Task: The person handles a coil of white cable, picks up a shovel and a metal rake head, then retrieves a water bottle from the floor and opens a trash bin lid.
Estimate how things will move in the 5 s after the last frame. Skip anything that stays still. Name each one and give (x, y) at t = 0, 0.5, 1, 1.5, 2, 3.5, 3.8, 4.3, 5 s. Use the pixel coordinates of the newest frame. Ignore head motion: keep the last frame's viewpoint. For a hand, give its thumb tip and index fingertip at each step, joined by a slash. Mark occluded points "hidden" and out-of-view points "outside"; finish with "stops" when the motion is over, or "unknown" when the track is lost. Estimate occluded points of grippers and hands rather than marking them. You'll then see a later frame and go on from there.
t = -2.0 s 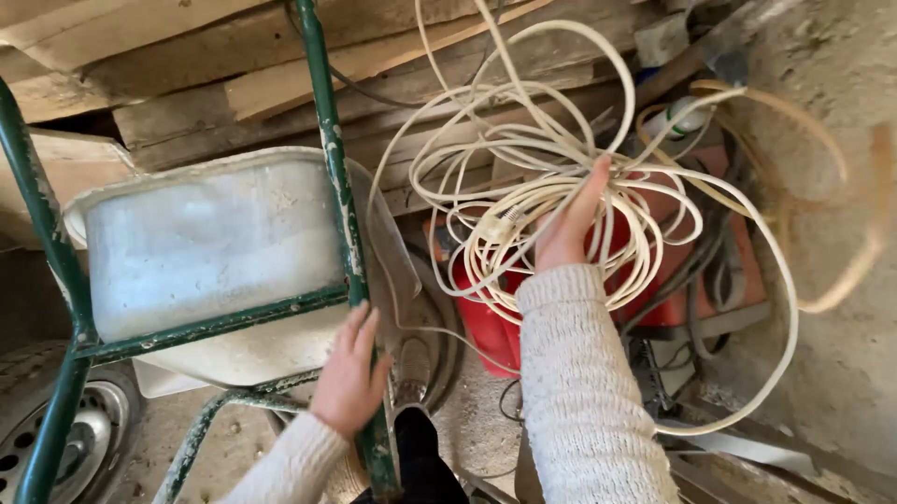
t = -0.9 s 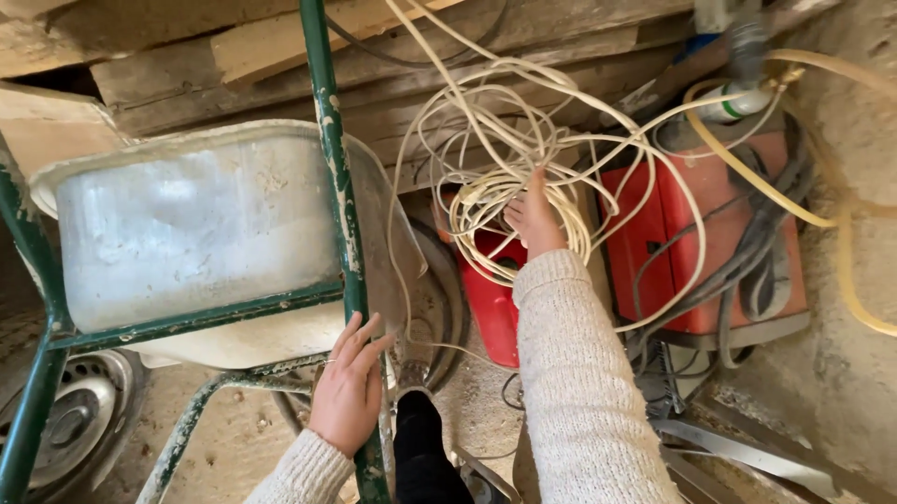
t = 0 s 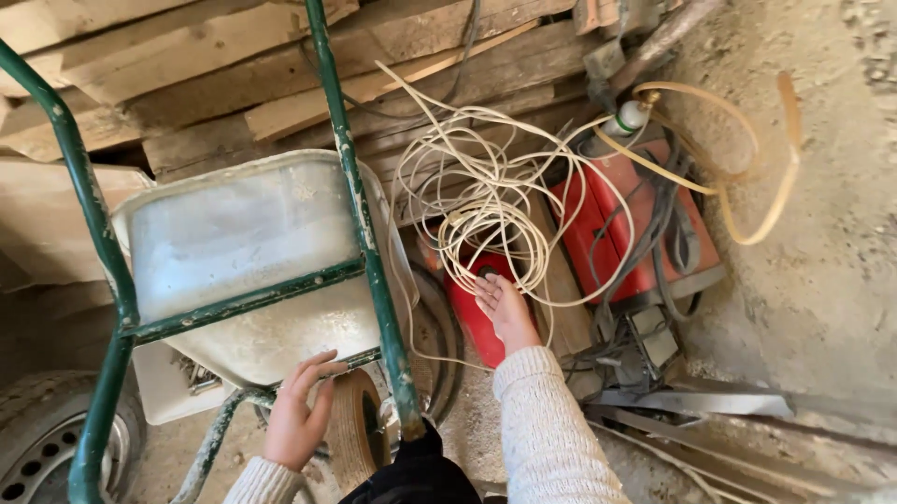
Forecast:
left hand: (333, 382)/(346, 369) outside outside outside outside outside outside outside outside
right hand: (498, 276)/(485, 275) (487, 413)/(474, 404) outside outside outside outside outside outside outside

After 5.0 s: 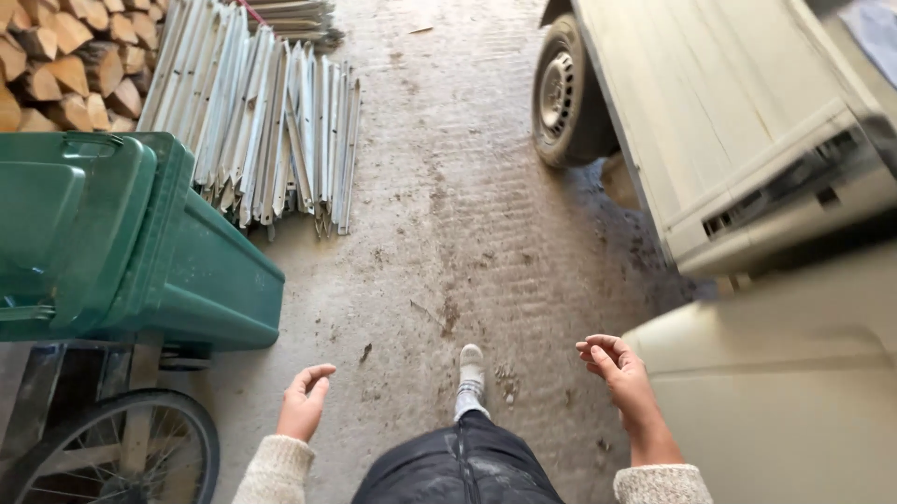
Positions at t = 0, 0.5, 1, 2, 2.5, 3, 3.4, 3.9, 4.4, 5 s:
left hand: (324, 379)/(334, 370) (366, 204)/(372, 199) (335, 74)/(341, 74) outside outside outside outside outside outside outside
right hand: (594, 349)/(588, 342) (547, 136)/(542, 138) (492, 9)/(490, 13) outside outside outside outside outside outside outside

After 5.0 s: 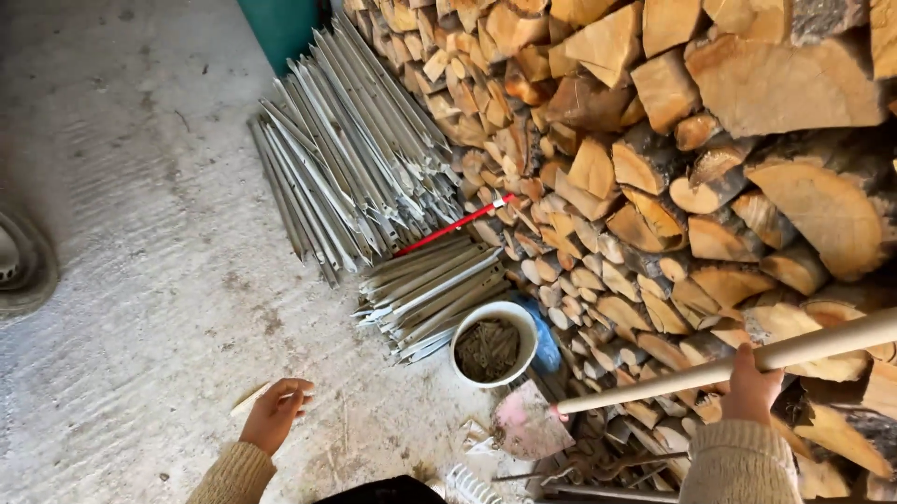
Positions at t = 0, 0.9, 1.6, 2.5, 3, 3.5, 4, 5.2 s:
wooden-handled shovel with pink blade: (715, 372) (659, 390) (373, 363) (156, 92) outside outside outside outside
left hand: (302, 388)/(312, 390) (241, 416)/(253, 414) outside/(38, 501) outside outside outside outside outside
right hand: (742, 348)/(765, 362) (615, 367)/(621, 379) (347, 342)/(348, 358) (131, 89)/(134, 103) (89, 2)/(97, 8) outside outside outside

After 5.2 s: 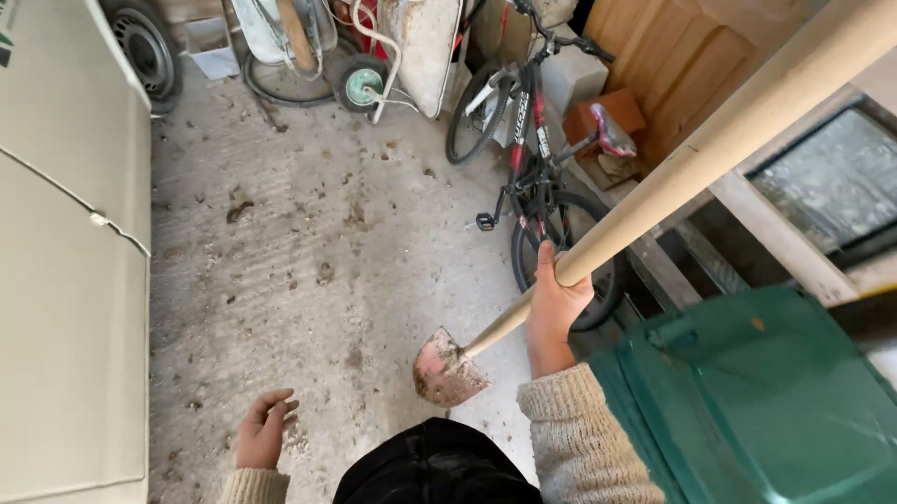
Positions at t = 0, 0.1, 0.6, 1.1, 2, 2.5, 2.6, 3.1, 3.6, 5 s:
wooden-handled shovel with pink blade: (596, 248) (576, 208) (517, 59) outside outside outside outside outside outside outside
left hand: (280, 400)/(291, 393) (286, 359)/(297, 356) (286, 184)/(292, 183) (301, 90)/(307, 92) outside outside outside outside outside outside
right hand: (547, 244)/(550, 266) (536, 204)/(539, 227) (489, 57)/(497, 71) outside outside outside outside outside outside outside

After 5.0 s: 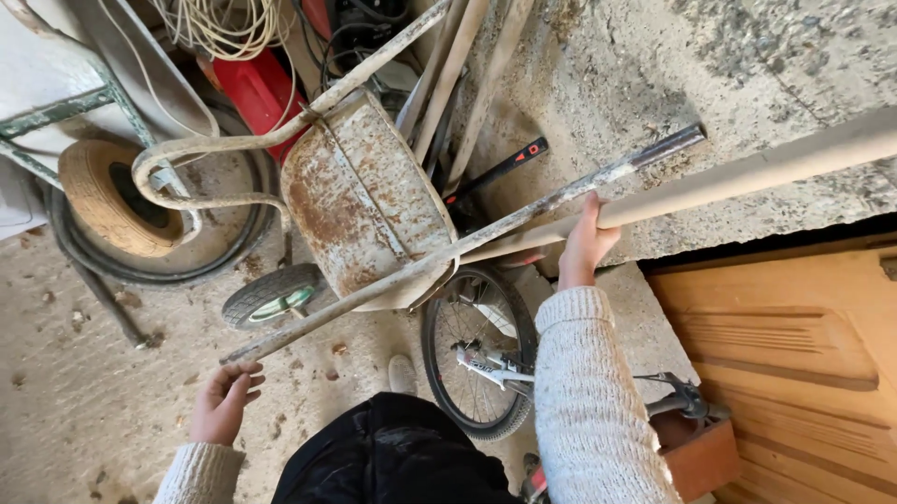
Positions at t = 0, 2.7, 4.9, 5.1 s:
left hand: (247, 375)/(258, 368) (143, 461)/(156, 447) outside outside

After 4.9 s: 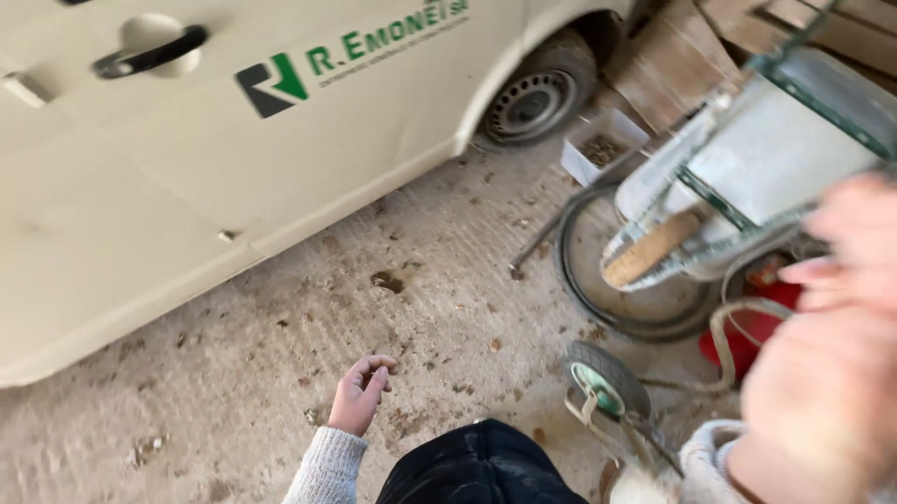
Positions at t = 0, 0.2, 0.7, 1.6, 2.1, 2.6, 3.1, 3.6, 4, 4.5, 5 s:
left hand: (384, 368)/(395, 364) (373, 388)/(384, 383) (269, 500)/(281, 488) outside outside outside outside outside outside outside unknown
right hand: (825, 290)/(783, 218) (576, 277)/(578, 250) (420, 375)/(422, 366) outside outside outside outside outside outside outside outside

